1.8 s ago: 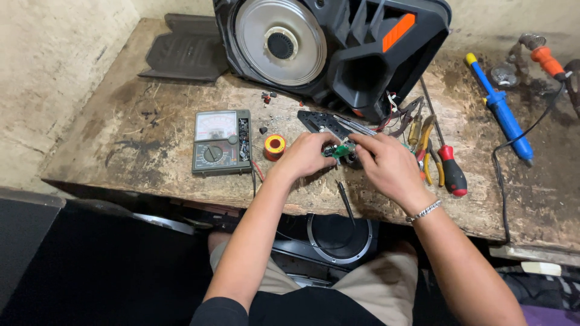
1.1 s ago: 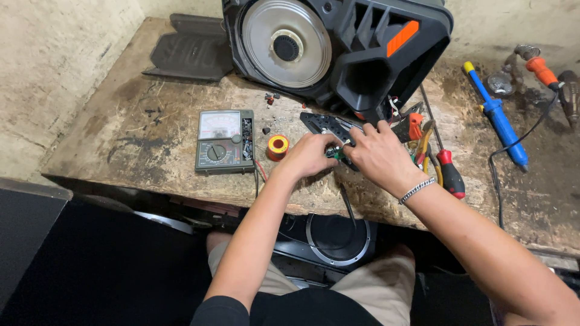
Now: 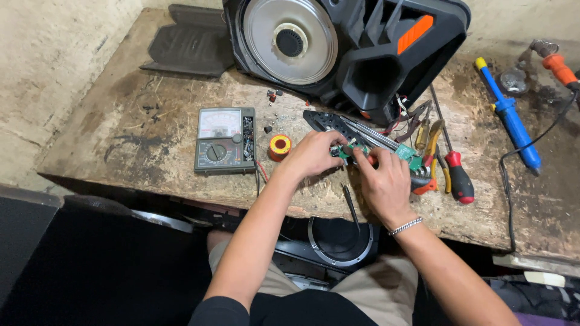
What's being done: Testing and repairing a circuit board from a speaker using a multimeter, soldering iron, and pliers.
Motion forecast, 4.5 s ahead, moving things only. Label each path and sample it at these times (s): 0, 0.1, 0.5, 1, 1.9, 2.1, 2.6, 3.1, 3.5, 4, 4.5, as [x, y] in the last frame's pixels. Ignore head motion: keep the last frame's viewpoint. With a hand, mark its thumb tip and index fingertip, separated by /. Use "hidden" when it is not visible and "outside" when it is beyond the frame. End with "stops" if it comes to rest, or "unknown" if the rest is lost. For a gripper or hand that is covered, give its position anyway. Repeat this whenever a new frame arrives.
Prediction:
green circuit board: [344, 151] [344, 150] [344, 153] [352, 151] [345, 161] [347, 165] [345, 167] [349, 168] [346, 177] [350, 183] [350, 183]
black and orange utility knife: [413, 178] [414, 178] [447, 135] [458, 149] [443, 157] stops
orange solder wire spool: [279, 147] [279, 147] [279, 147] [279, 147] [279, 147] [279, 147] [279, 147] [279, 147] [279, 147] [279, 147] [293, 147]
left hand: [343, 163]/[345, 143] [342, 164]/[345, 144] [344, 162]/[349, 144] [352, 151]/[345, 145] [335, 161]/[336, 146] [334, 166]/[342, 150] [327, 165]/[338, 152] [331, 169]/[338, 156] [330, 190]/[330, 168] [306, 150]/[288, 126] [306, 152]/[290, 143]
right hand: [366, 162]/[358, 153] [372, 158]/[366, 147] [441, 129]/[455, 109] [449, 148]/[480, 127] [361, 182]/[368, 156] [362, 183]/[368, 158] [362, 179]/[365, 157] [371, 175]/[375, 152] [377, 184]/[373, 165] [525, 106]/[520, 98] [498, 102]/[497, 103]

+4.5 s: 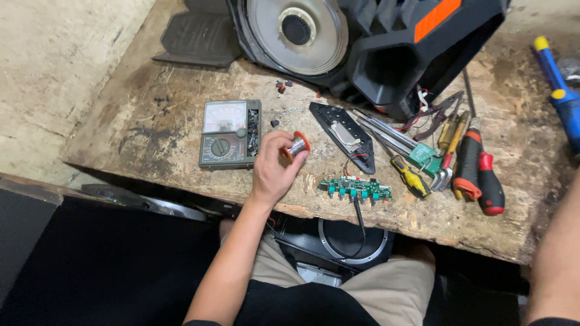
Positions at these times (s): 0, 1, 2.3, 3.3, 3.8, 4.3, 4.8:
orange solder wire spool: [296, 146] [325, 194] [302, 199] [310, 203] [313, 198] stops
orange soldering iron: hidden outside [367, 278] [319, 246] [283, 236] [275, 233] [278, 236]
left hand: [306, 153]/[289, 143] [326, 198]/[315, 171] [313, 193]/[311, 196] [312, 195]/[308, 204] [315, 190]/[312, 196] [317, 190]/[313, 194] [318, 190]/[314, 192]
right hand: [550, 92]/[548, 93] outside [429, 253]/[438, 236] [400, 249]/[405, 237] [400, 226]/[403, 217] [394, 219]/[395, 213] [397, 225]/[400, 218]

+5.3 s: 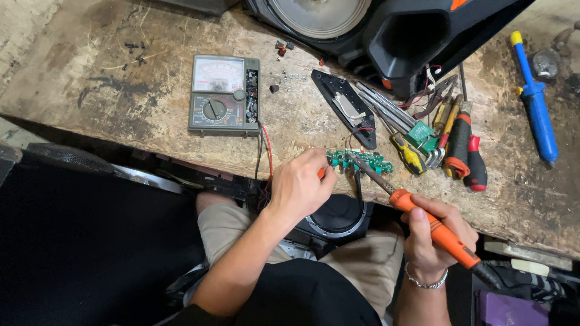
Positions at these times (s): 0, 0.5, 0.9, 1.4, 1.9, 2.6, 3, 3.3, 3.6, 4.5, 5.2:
orange soldering iron: [411, 207] [407, 211] [406, 210] [405, 210] [402, 209] [400, 206] [400, 206] [400, 206] [400, 206] [409, 212] [427, 197]
right hand: [420, 207]/[419, 198] [414, 211]/[415, 202] [413, 210]/[413, 201] [411, 212]/[411, 203] [407, 211]/[409, 202] [404, 207]/[406, 199] [405, 207]/[406, 199] [405, 207]/[407, 199] [404, 207]/[407, 199] [414, 215]/[416, 205] [403, 206]/[417, 190]

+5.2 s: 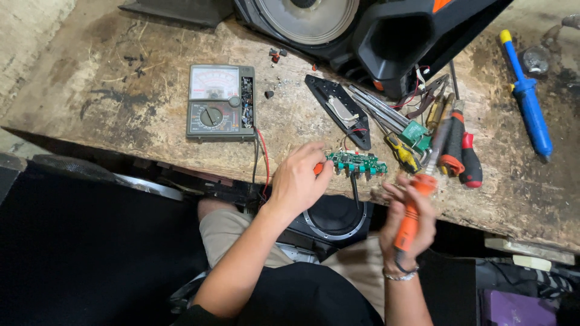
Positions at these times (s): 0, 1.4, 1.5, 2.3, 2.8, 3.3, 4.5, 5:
green circuit board: [356, 163] [392, 152] [389, 150] [398, 155] [408, 152] [395, 151] stops
orange solder wire spool: [318, 168] [345, 174] [345, 175] [353, 183] [367, 168] [354, 171] [358, 183] [359, 182]
orange soldering iron: [420, 194] [403, 184] [398, 177] [423, 188] [455, 222] [443, 220] [433, 232] [432, 232]
left hand: [330, 162]/[323, 168] [365, 171]/[358, 174] [365, 172]/[360, 176] [377, 177]/[371, 181] [397, 164]/[395, 161] [378, 165]/[374, 163] [377, 170]/[371, 178] [377, 170]/[371, 177]
right hand: [397, 203]/[410, 187] [364, 188]/[396, 174] [360, 182]/[390, 166] [394, 190]/[413, 180] [441, 243]/[452, 222] [430, 240]/[439, 220] [437, 234]/[437, 229] [437, 234]/[437, 227]

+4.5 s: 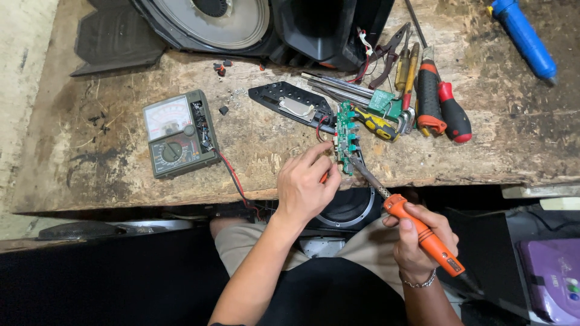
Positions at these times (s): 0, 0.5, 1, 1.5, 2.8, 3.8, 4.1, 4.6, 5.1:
orange solder wire spool: [324, 177] [324, 176] [324, 176] [324, 175] [273, 148] stops
orange soldering iron: [404, 214] [404, 213] [403, 213] [401, 212] [365, 153] [416, 219] [409, 214] stops
left hand: [331, 163]/[326, 173] [330, 163]/[326, 172] [332, 161]/[327, 170] [331, 161]/[327, 168] [333, 166]/[330, 153] stops
right hand: [408, 215]/[410, 208] [408, 215]/[409, 206] [406, 215]/[408, 206] [403, 215]/[405, 205] [343, 172]/[358, 147] [434, 234]/[421, 215] [427, 228]/[416, 209] stops

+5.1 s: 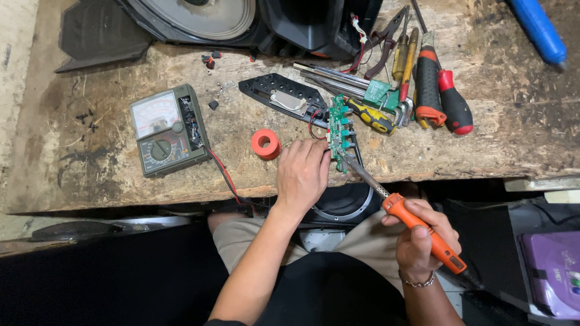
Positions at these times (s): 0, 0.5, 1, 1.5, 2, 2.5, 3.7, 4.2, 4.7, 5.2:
orange soldering iron: [403, 213] [401, 213] [402, 212] [401, 212] [406, 215] [430, 216] [424, 244] [412, 245] [413, 241] [540, 193]
small black electronic component: hidden hidden hidden hidden hidden [316, 159] [303, 180] [302, 177] [299, 173] hidden
left hand: [328, 152]/[326, 146] [328, 152]/[326, 147] [328, 153]/[326, 146] [328, 152]/[326, 147] [328, 152]/[324, 147] [320, 161]/[310, 161] [303, 187]/[296, 182] [302, 186]/[295, 182] [298, 183]/[294, 178] [287, 168]/[285, 165]
right hand: [420, 227]/[410, 206] [419, 229]/[409, 206] [418, 229]/[409, 206] [416, 226]/[408, 205] [426, 234]/[412, 208] [447, 242]/[440, 215] [448, 271]/[436, 244] [433, 274]/[422, 245] [431, 269]/[427, 240] [561, 223]/[560, 194]

